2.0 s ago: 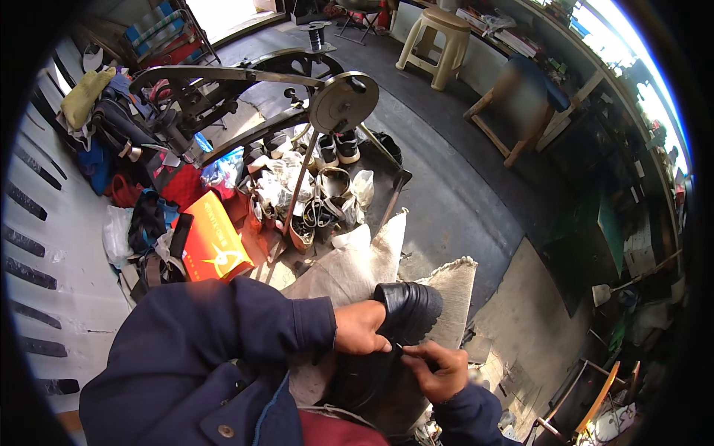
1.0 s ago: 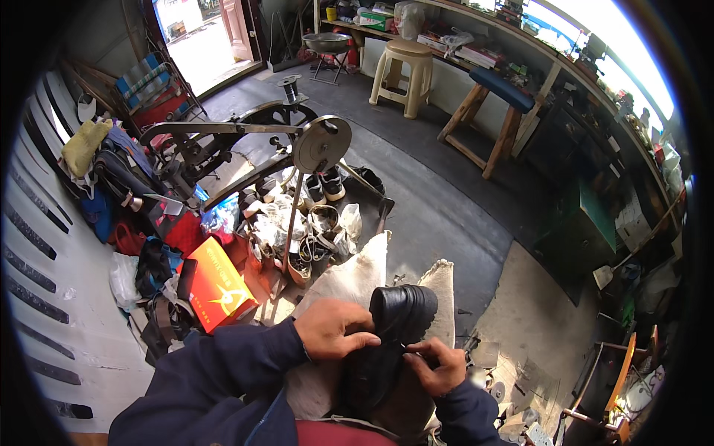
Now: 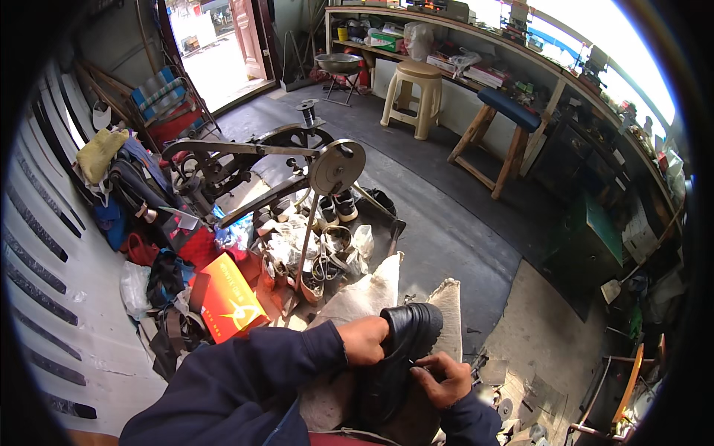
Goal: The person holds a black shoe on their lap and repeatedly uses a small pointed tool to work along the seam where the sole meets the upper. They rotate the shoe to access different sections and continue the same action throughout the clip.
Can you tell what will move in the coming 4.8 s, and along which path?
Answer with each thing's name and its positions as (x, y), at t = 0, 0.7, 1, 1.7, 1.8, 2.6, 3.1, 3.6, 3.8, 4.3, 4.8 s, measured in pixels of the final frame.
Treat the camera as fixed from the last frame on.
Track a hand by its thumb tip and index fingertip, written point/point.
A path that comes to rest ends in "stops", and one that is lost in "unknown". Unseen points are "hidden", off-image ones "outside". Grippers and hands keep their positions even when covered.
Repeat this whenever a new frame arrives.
small pointed stitching awl: (422, 368) (426, 367) (425, 364) (452, 383) (446, 379) (435, 373) (430, 366) (427, 367) (430, 369) (424, 376) (423, 378)
left hand: (382, 349)/(393, 345) (395, 366)/(376, 362) (396, 363)/(378, 361) (394, 364)/(381, 360) (395, 363)/(382, 360) (387, 356)/(367, 346) (350, 299)/(344, 327) (389, 363)/(382, 362) (402, 367)/(404, 360) (409, 363)/(417, 352) (412, 361)/(414, 354)
right hand: (413, 372)/(421, 363) (405, 372)/(427, 364) (403, 372)/(433, 361) (437, 383)/(449, 377) (443, 383)/(444, 364) (408, 377)/(429, 374) (399, 375)/(427, 367) (408, 371)/(429, 362) (421, 374)/(430, 356) (422, 379)/(420, 369) (419, 379)/(417, 366)

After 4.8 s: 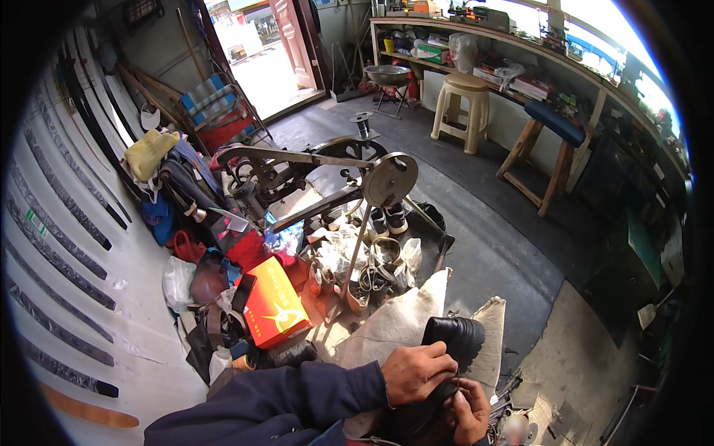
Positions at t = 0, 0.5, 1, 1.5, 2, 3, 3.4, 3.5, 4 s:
black leather shoe: (440, 376) (438, 368) (442, 370) (439, 372) (442, 370) (426, 373) stops
small pointed stitching awl: (457, 394) (453, 398) (452, 390) (468, 391) (505, 380) (450, 392) (445, 398) stops
left hand: (449, 376)/(452, 369) (443, 370)/(446, 365) (440, 366)/(443, 363) (444, 367)/(446, 360) (447, 367)/(447, 360) (384, 277)/(399, 287) (349, 242)/(364, 245) (345, 245)/(359, 249) (329, 266)/(334, 282)
right hand: (454, 394)/(453, 381) (454, 409)/(454, 400) (454, 400)/(456, 389) (473, 398)/(472, 390) (501, 382)/(508, 369) (432, 385)/(448, 397) stops

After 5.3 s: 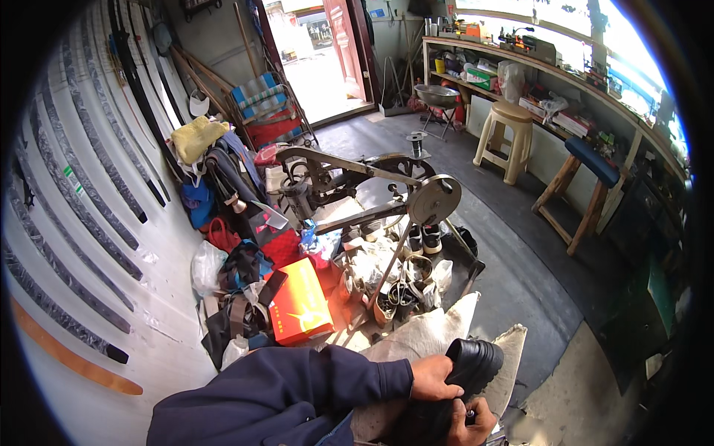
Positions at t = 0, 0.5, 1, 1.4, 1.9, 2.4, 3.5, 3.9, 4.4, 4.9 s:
small pointed stitching awl: (471, 415) (512, 416) (465, 398) (463, 400) (460, 397) (461, 402) (484, 405) (483, 403) (487, 411) (462, 401)
left hand: (458, 395)/(442, 386) (453, 391)/(467, 376) (453, 390)/(465, 374) (453, 391)/(466, 376) (449, 392)/(466, 371) (448, 394)/(466, 371) (457, 401)/(460, 390) (457, 402)/(460, 390) (453, 398)/(451, 390) (449, 395)/(463, 375)
right hand: (459, 399)/(461, 414) (509, 414)/(514, 408) (464, 420)/(470, 394) (463, 422)/(465, 396) (460, 413)/(465, 391) (461, 419)/(465, 398) (484, 414)/(477, 405) (486, 415)/(479, 406) (488, 427)/(487, 409) (461, 421)/(466, 398)

